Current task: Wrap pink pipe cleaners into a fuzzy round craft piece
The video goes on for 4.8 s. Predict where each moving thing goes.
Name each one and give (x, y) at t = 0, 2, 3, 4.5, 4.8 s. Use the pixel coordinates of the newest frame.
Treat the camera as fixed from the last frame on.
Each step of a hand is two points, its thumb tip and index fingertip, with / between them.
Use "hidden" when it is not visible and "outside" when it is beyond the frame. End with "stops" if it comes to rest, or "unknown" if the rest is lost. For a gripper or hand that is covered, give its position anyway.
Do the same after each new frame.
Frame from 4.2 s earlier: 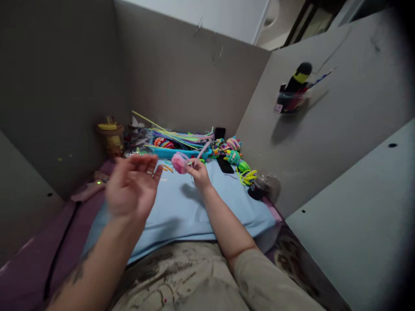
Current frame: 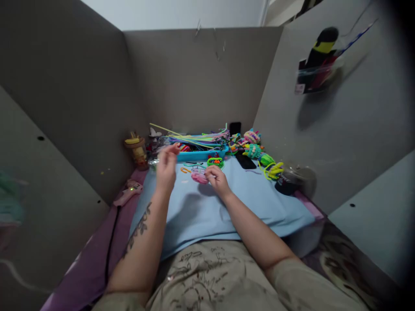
round pink pipe cleaner craft piece: (199, 177) hidden (188, 172) (193, 179) (193, 179)

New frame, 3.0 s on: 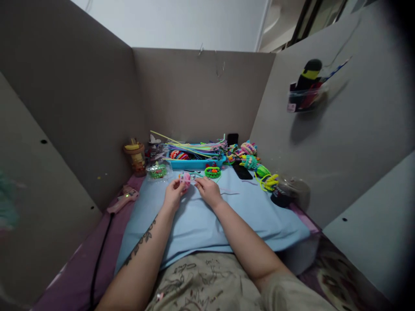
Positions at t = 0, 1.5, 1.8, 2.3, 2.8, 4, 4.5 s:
round pink pipe cleaner craft piece: (185, 181) (190, 187) (190, 188) (191, 187) (191, 188) (191, 191) (191, 192)
left hand: (187, 182)/(185, 182) (191, 185)/(189, 184) (192, 186)/(189, 185) (194, 188)/(193, 187) (190, 189)/(192, 186) (189, 187)/(193, 188) (188, 187)/(191, 189)
right hand: (197, 184)/(194, 180) (193, 187)/(192, 188) (195, 185)/(192, 184) (195, 185)/(192, 184) (195, 184)/(193, 185) (193, 188)/(187, 184) (192, 188)/(188, 186)

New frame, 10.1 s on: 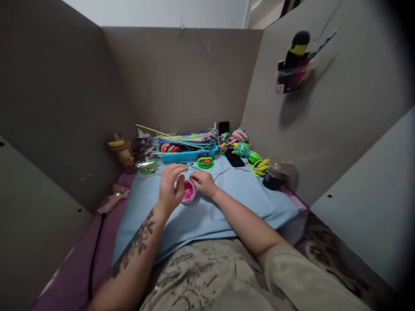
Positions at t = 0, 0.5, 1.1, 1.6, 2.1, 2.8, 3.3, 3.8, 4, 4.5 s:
round pink pipe cleaner craft piece: (188, 191) (184, 181) (178, 176) (149, 149) (129, 114) (187, 180) (189, 185) stops
left hand: (185, 181)/(185, 172) (186, 185)/(186, 183) (174, 177)/(168, 171) (151, 160)/(140, 146) (138, 137)/(147, 125) (179, 182)/(181, 178) (182, 185)/(184, 185) stops
right hand: (191, 179)/(189, 182) (188, 177)/(188, 178) (177, 190)/(173, 188) (186, 185)/(184, 176) (193, 178)/(199, 162) (191, 180)/(191, 181) (189, 184)/(192, 185) (191, 181)/(195, 181) (192, 180)/(195, 180) (191, 183)/(191, 182)

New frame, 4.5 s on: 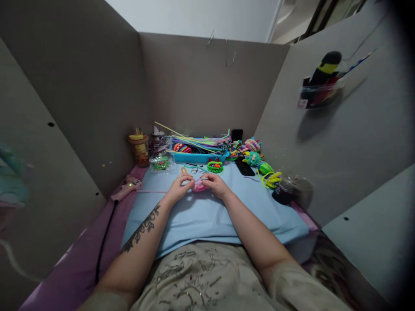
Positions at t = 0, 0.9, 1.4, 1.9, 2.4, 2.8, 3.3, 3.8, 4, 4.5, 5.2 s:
round pink pipe cleaner craft piece: (200, 185) (199, 186) (198, 186) (197, 186) (195, 184) (195, 185) (195, 185) (196, 185) (196, 182) (196, 177) (190, 178)
left hand: (194, 182)/(194, 182) (194, 183)/(194, 187) (194, 183)/(193, 188) (194, 183)/(192, 188) (193, 181)/(191, 187) (193, 181)/(190, 187) (193, 181)/(192, 187) (195, 183)/(194, 188) (192, 181)/(194, 180) (194, 179)/(191, 172) (194, 181)/(193, 169)
right hand: (202, 182)/(202, 181) (200, 185)/(201, 185) (199, 182)/(200, 183) (199, 185)/(200, 186) (198, 182)/(199, 180) (198, 182)/(195, 181) (199, 182)/(198, 181) (198, 182)/(198, 184) (199, 180)/(200, 182) (203, 173)/(203, 177) (191, 189)/(191, 187)

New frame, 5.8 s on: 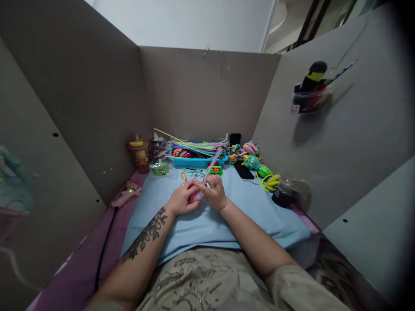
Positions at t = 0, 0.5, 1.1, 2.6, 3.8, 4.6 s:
round pink pipe cleaner craft piece: (195, 196) (192, 189) (189, 184) (191, 185) (185, 181) (185, 184)
left hand: (198, 202)/(203, 186) (197, 196)/(198, 180) (195, 190)/(191, 174) (197, 195)/(196, 177) (188, 183)/(185, 172) (187, 182)/(186, 173)
right hand: (202, 186)/(194, 184) (213, 165)/(206, 162) (205, 184)/(201, 181) (193, 166)/(192, 165) (187, 176)/(183, 178) (192, 180)/(192, 181)

